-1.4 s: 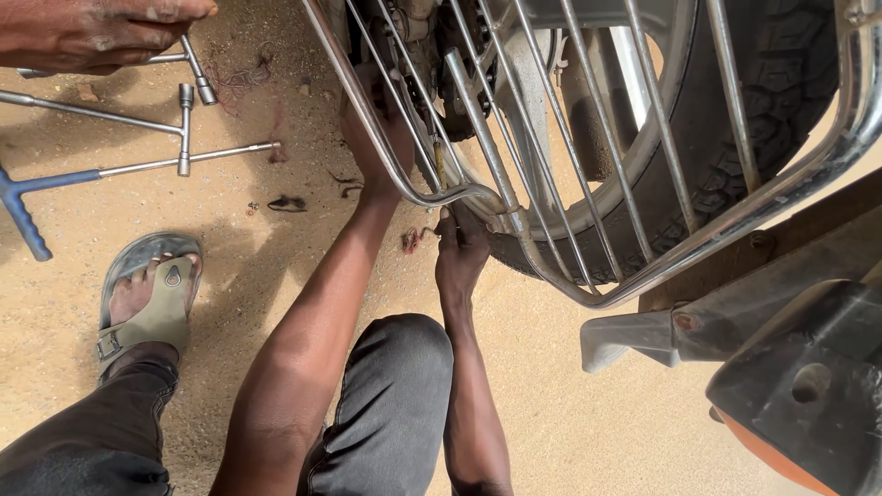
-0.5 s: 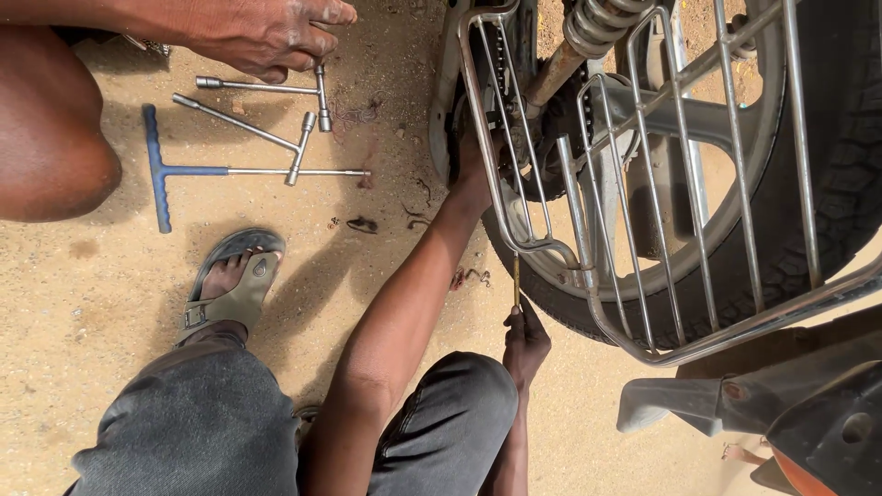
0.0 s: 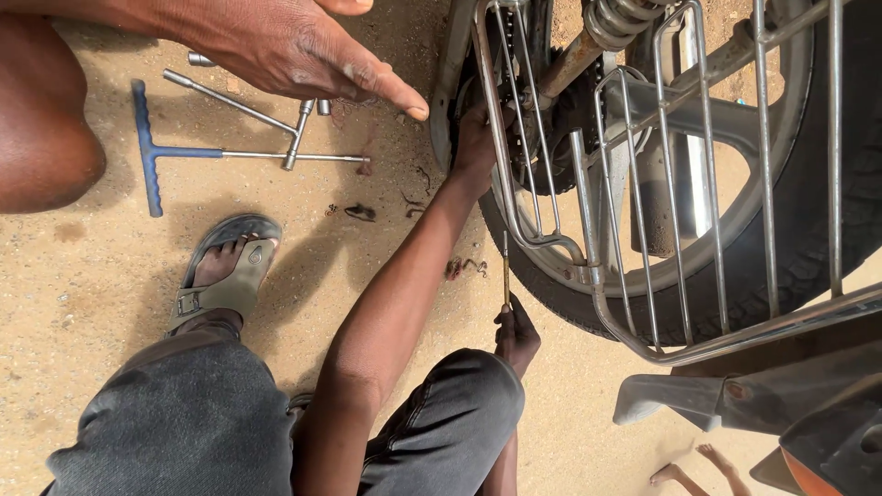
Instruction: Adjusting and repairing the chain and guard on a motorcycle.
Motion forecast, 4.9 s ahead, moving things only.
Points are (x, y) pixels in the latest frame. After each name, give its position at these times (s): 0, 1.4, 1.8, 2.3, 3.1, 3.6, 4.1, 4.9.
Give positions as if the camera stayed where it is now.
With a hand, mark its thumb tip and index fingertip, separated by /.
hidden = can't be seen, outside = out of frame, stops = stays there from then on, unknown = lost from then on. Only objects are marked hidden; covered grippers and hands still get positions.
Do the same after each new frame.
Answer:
yellow-handled screwdriver: (506, 282) hidden (379, 229) (337, 180) stops
left hand: (513, 104)/(516, 107) (517, 238)/(517, 236) (412, 221)/(413, 201) (454, 222)/(500, 196) (460, 182)/(529, 154) (472, 180)/(526, 155) (441, 196)/(503, 177) (464, 206)/(484, 191)
right hand: (509, 313)/(512, 302) (507, 275)/(515, 254) (513, 227)/(517, 231) (489, 197)/(511, 182) (441, 178)/(446, 184) (481, 207)/(492, 166) (497, 200)/(495, 180) (436, 225)/(447, 218)

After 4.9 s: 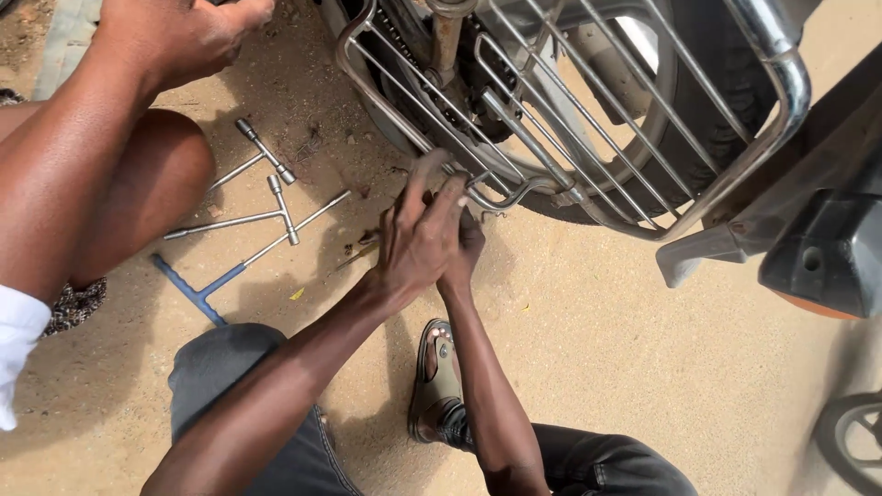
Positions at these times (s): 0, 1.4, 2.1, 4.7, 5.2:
yellow-handled screwdriver: (357, 255) (354, 226) (417, 231) (515, 174) (516, 202)
left hand: (453, 201)/(460, 180) (303, 133)/(307, 146) (416, 183)/(424, 178) (441, 79)/(428, 75) (488, 110)/(455, 112)
right hand: (440, 215)/(444, 202) (385, 276)/(370, 275) (423, 272)/(414, 268) (528, 174)/(520, 167) (530, 197)/(524, 194)

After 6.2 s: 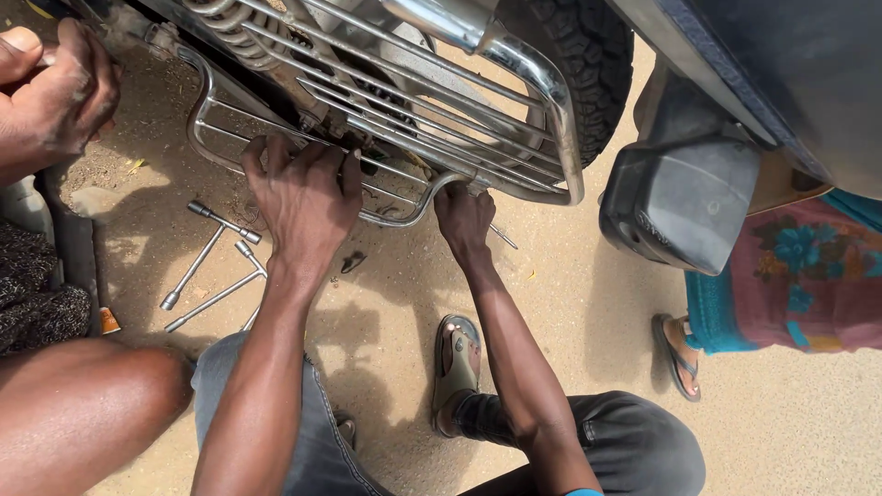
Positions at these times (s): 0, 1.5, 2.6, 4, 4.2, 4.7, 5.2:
yellow-handled screwdriver: (456, 201) hidden (462, 222) (441, 236) (451, 216) (450, 215) (411, 236)
left hand: (350, 155)/(339, 154) (361, 183)/(350, 177) (362, 186)/(350, 188) (351, 191)/(347, 183) stops
right hand: (438, 183)/(447, 189) (422, 188)/(424, 190) (443, 203)/(448, 209) (437, 224)/(430, 212) (446, 211)/(446, 206) (438, 210)/(432, 186) (403, 225)/(407, 200)

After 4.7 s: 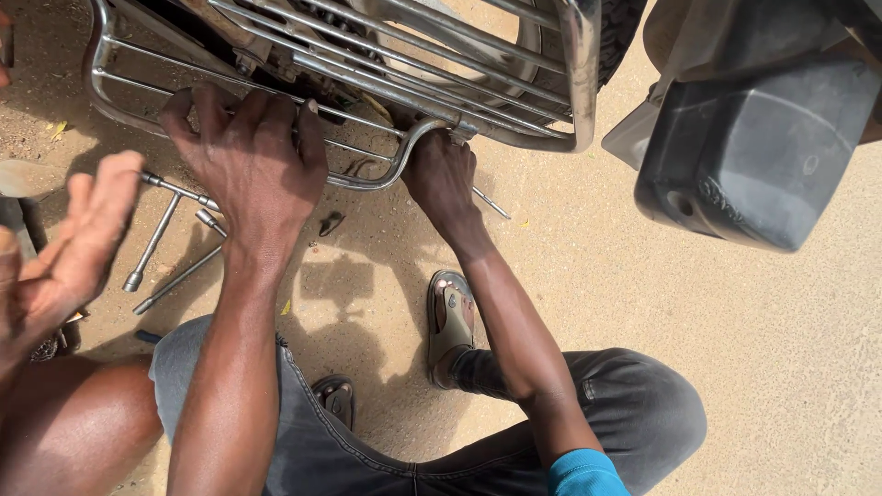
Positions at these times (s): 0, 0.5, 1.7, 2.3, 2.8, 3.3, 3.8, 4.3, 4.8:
yellow-handled screwdriver: (423, 147) (379, 176) (408, 163) (365, 165) (419, 148) (425, 136) (420, 160) (359, 151) (417, 144)
right hand: (409, 143)/(398, 113) (369, 164)/(370, 133) (388, 152)/(385, 129) (362, 171)/(369, 146) (415, 139)/(411, 128) (408, 133)/(409, 112) (395, 141)/(405, 129) (354, 149)/(360, 119) (411, 136)/(408, 126)

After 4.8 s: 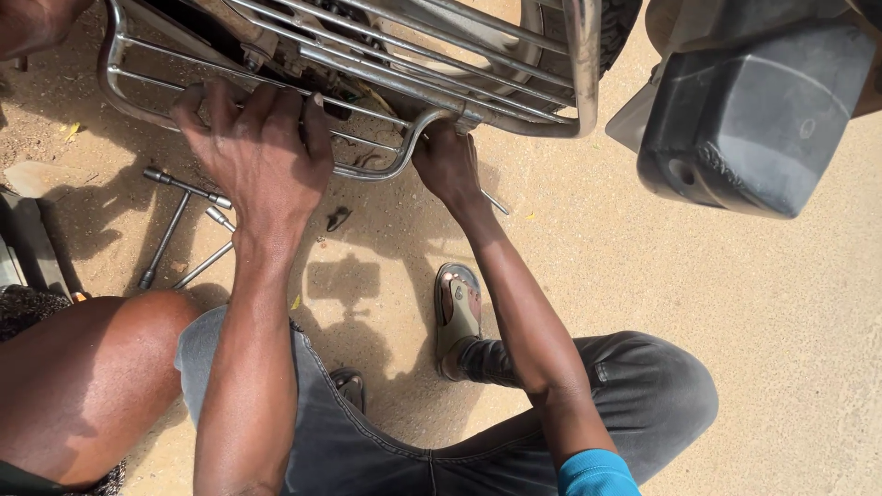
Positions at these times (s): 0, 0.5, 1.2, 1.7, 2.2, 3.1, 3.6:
yellow-handled screwdriver: (423, 142) (433, 129) (368, 150) (419, 144) (418, 149) (410, 141) (420, 126)
right hand: (417, 134)/(413, 124) (411, 122)/(406, 103) (364, 144)/(370, 116) (394, 124)/(399, 110) (398, 133)/(394, 94) (404, 130)/(396, 92) (402, 124)/(385, 82)

